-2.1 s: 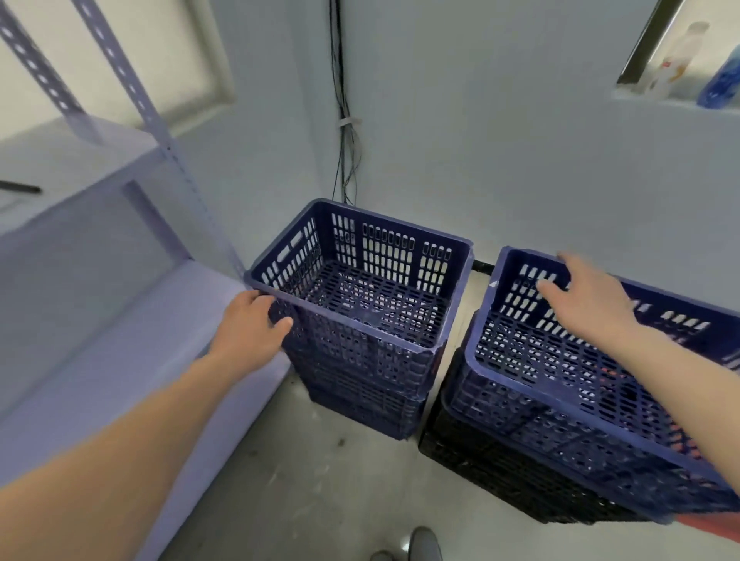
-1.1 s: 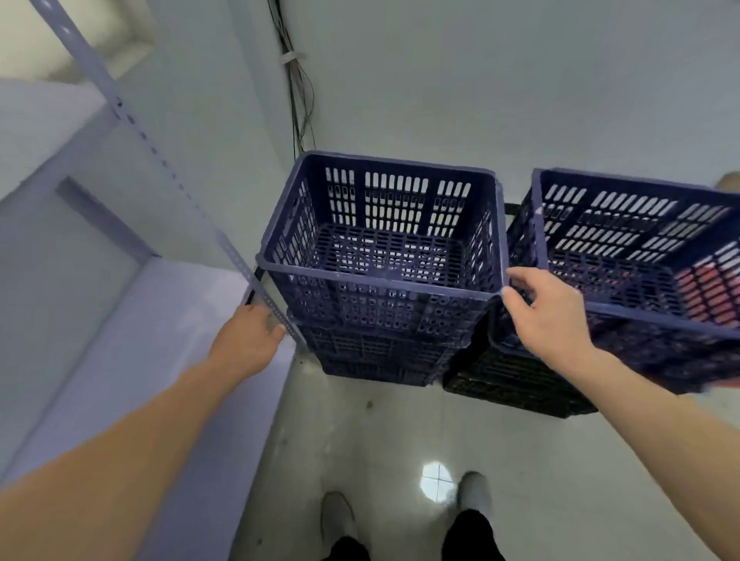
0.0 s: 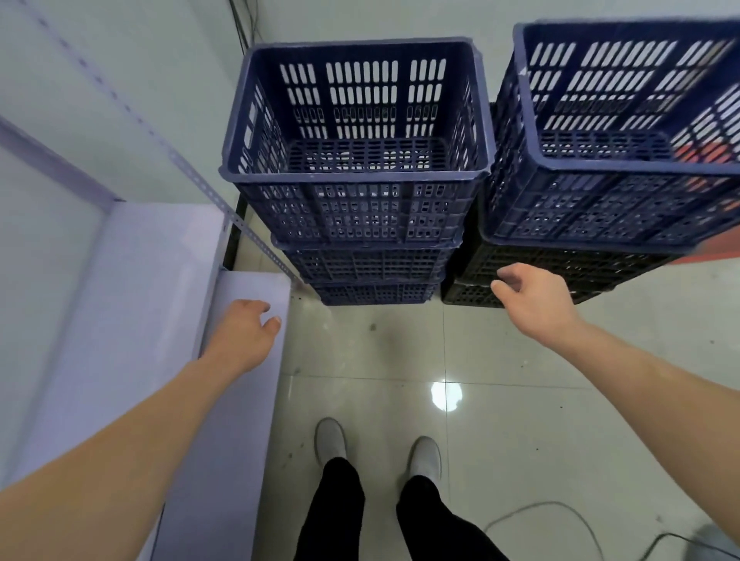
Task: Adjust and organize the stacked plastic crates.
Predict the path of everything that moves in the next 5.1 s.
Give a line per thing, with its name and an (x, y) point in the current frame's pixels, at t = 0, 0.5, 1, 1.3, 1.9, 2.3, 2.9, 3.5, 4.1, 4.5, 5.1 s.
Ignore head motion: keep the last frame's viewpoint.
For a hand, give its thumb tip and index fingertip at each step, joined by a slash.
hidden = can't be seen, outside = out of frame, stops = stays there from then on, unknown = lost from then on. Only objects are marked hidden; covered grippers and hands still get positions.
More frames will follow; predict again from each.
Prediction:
dark blue slotted crate: (361, 145) (361, 145) (364, 158) (359, 152) (365, 138) (353, 161) stops
dark blue grid-sided crate: (368, 264) (368, 264) (368, 264) (368, 264) (368, 264) (368, 264) (373, 256) (373, 249) (370, 247) (369, 250) (368, 253)
left hand: (275, 316)/(264, 305) (279, 251)/(261, 251) (307, 239)/(277, 222) (300, 229)/(281, 231) (311, 254)/(281, 228) (308, 251)/(269, 232) (314, 276)/(297, 265) (317, 282)/(306, 267) (331, 288)/(306, 267) (336, 293)/(308, 269) (330, 290)/(315, 269)
right hand: (494, 283)/(498, 276) (461, 250)/(476, 250) (432, 237)/(459, 215) (437, 233)/(456, 212) (420, 251)/(451, 218) (423, 255)/(465, 229) (421, 274)/(446, 262) (422, 276)/(446, 262) (423, 285)/(443, 272) stops

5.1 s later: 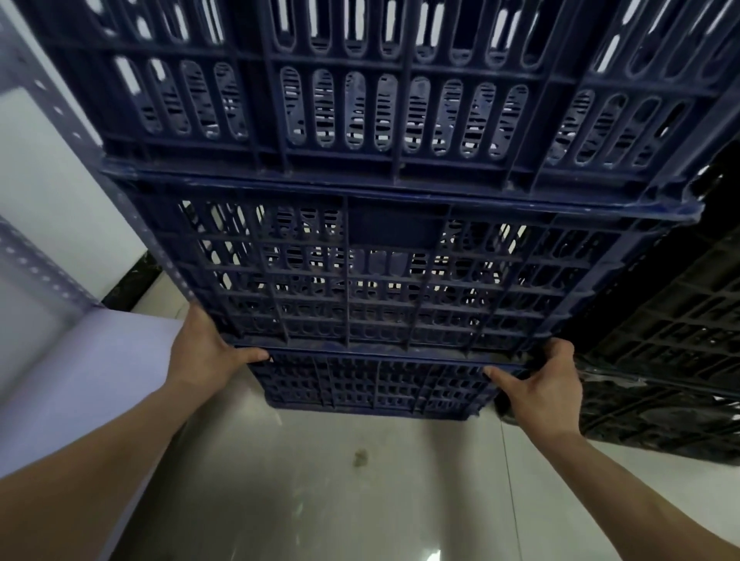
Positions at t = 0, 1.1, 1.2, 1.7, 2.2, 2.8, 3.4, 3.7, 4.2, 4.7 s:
dark blue grid-sided crate: (376, 275) (351, 298) stops
black plastic crate: (671, 301) (671, 301) (671, 301) (671, 301) (671, 301) (671, 301) (671, 301) (671, 301) (671, 301) outside
left hand: (277, 350)/(243, 281) (234, 410)/(218, 351) (241, 434)/(222, 349) unknown
right hand: (486, 369)/(535, 346) (546, 444)/(572, 377) (599, 473)/(612, 397) unknown

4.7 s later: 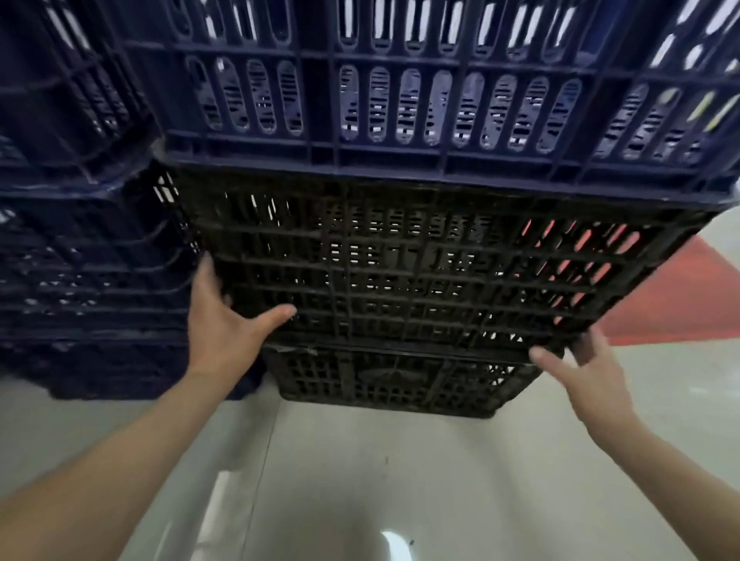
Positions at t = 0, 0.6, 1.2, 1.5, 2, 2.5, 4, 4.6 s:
blue slotted crate with white marks: (434, 93) (434, 93) (434, 93) (434, 93) (434, 93) (434, 93) (451, 114) (433, 111)
black plastic crate: (422, 266) (405, 262) (415, 269) (424, 288) (405, 318) stops
left hand: (295, 304)/(217, 247) (303, 346)/(256, 317) (296, 351)/(253, 335) (273, 352)/(259, 330) outside/(23, 163) unknown
right hand: (528, 355)/(554, 317) (512, 367)/(552, 349) (510, 368)/(555, 347) (517, 375)/(557, 345) (330, 227)/(335, 183) unknown

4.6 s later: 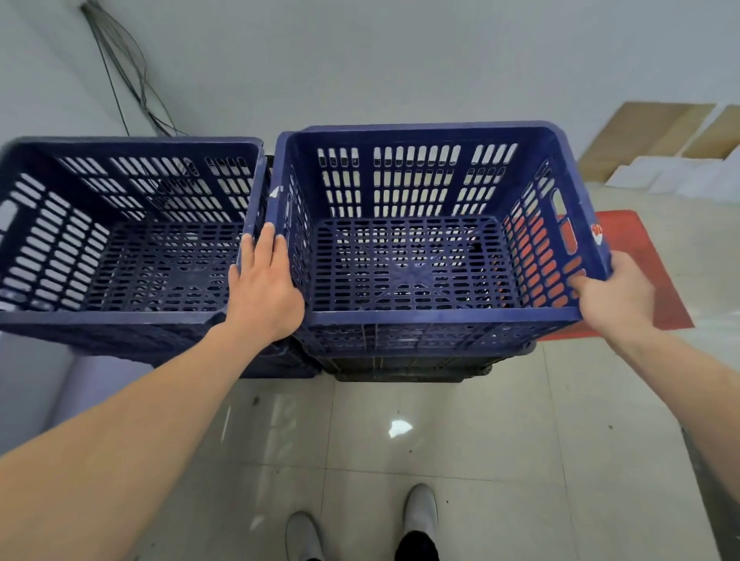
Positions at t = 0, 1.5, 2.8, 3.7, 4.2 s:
dark blue slotted crate: (133, 243) (95, 246) (122, 253) (111, 256) (109, 251)
blue slotted crate with white marks: (428, 237) (457, 230) (451, 229) (459, 246) (458, 236)
left hand: (287, 283)/(275, 232) (251, 264)/(248, 280) (206, 346)/(180, 332) (213, 324)/(185, 328) (212, 325)/(185, 325)
right hand: (574, 278)/(585, 262) (325, 316)/(342, 282) (321, 324)/(371, 316) (319, 343)/(374, 336) (318, 332)/(374, 330)

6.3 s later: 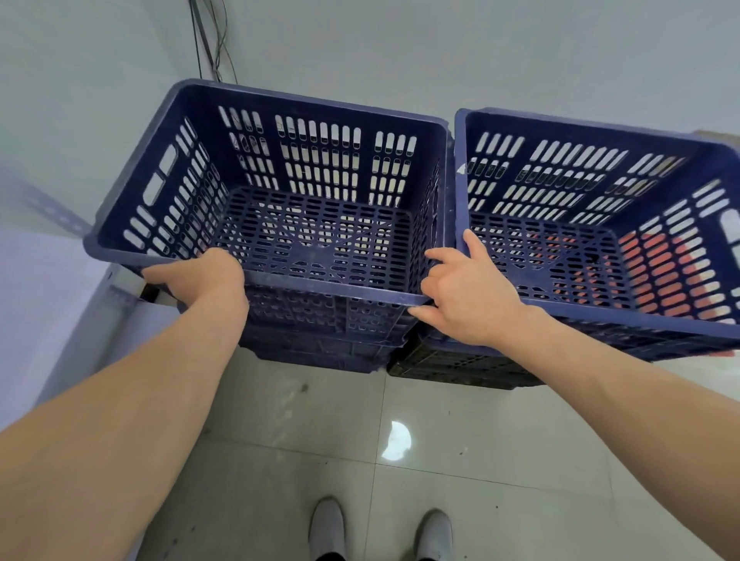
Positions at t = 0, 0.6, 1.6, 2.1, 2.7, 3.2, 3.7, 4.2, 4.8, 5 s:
dark blue slotted crate: (289, 208) (284, 209) (284, 209) (284, 209) (284, 209) (297, 213) (295, 210) (294, 211) (307, 230) (307, 230)
blue slotted crate with white marks: (595, 231) (595, 231) (594, 249) (591, 251) (598, 253) (585, 244) (559, 246) (556, 251) (547, 245) (543, 248)
left hand: (196, 249)/(180, 258) (400, 286)/(356, 211) (531, 310)/(498, 308) (533, 311)/(495, 307) (505, 314)/(489, 241) (409, 318)/(399, 312) (394, 305)/(395, 304) (395, 302)/(395, 302) (295, 294)/(272, 278) (287, 276)/(253, 256)
right hand: (412, 305)/(435, 297) (602, 307)/(621, 276) (726, 345)/outside (724, 355)/outside (718, 353)/outside (493, 357)/(485, 355) (473, 357)/(472, 353) (471, 360)/(473, 361) (533, 374)/(524, 374) (544, 378)/(538, 373)

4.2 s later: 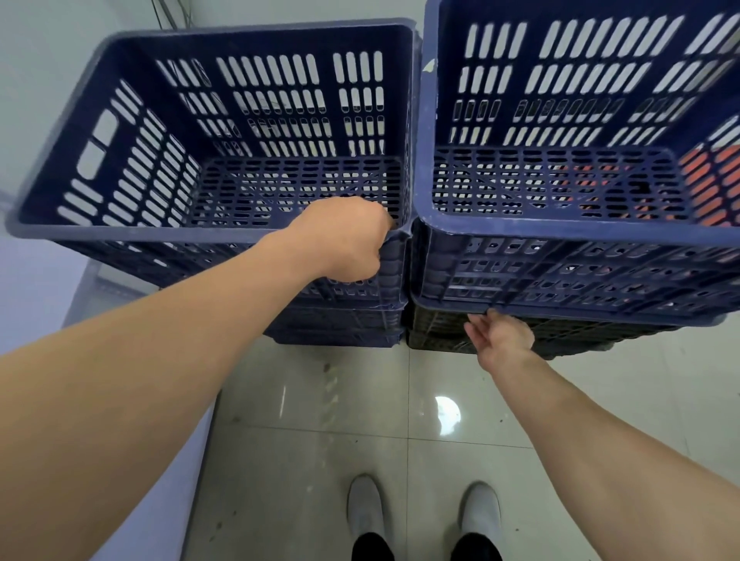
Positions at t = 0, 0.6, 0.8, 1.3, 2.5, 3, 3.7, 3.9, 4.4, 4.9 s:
dark blue slotted crate: (237, 156) (242, 169) (242, 169) (261, 192) (237, 149) (221, 150) (213, 147) (217, 148) (168, 146) (168, 146)
blue slotted crate with white marks: (578, 162) (567, 161) (562, 167) (565, 178) (603, 146) (670, 135) (686, 120) (696, 111) (717, 111) (717, 111)
left hand: (367, 245)/(368, 244) (229, 243)/(199, 228) (225, 226)/(179, 207) (309, 303)/(317, 301) (339, 318)/(341, 319) (381, 242)/(356, 247) (380, 252)/(358, 248) (371, 268)/(357, 244) (317, 250)/(302, 170) (282, 50)/outside
right hand: (485, 310)/(487, 312) (565, 318)/(555, 321) (579, 321)/(573, 317) (571, 315)/(559, 308) (514, 315)/(515, 334) (494, 197)/(524, 248) (485, 215)/(527, 260) (480, 218)/(530, 253) (467, 271)/(498, 207) (531, 128)/(575, 21)

